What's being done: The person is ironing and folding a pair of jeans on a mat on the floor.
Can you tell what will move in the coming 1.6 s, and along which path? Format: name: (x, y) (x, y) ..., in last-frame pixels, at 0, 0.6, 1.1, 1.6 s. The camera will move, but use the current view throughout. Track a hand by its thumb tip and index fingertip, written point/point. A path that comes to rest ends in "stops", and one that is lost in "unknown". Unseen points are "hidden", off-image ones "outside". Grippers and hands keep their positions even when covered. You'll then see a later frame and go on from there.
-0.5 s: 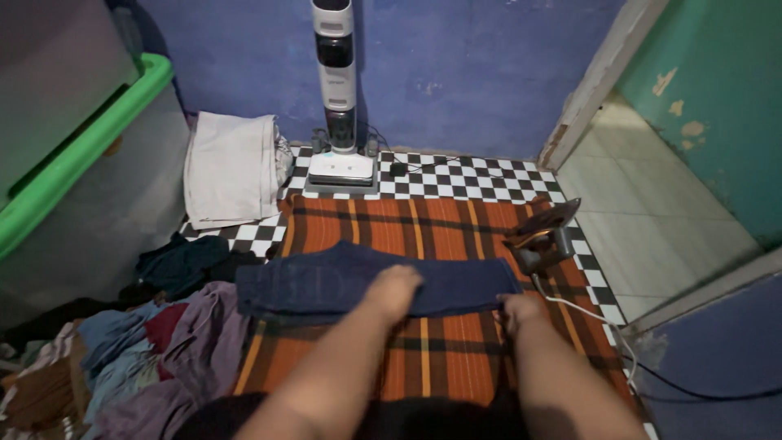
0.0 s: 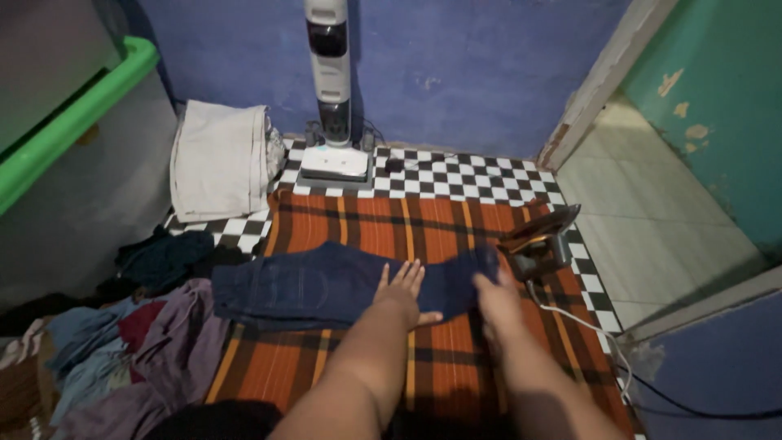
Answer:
dark blue jeans: (357, 287) (337, 293) (336, 293) (356, 275)
left hand: (441, 321)/(422, 269) (268, 298)/(221, 322) (275, 297)/(279, 296) (349, 279)/(306, 238)
right hand: (476, 277)/(478, 267) (359, 319)/(360, 290) (329, 306)/(334, 272) (383, 213)/(356, 235)

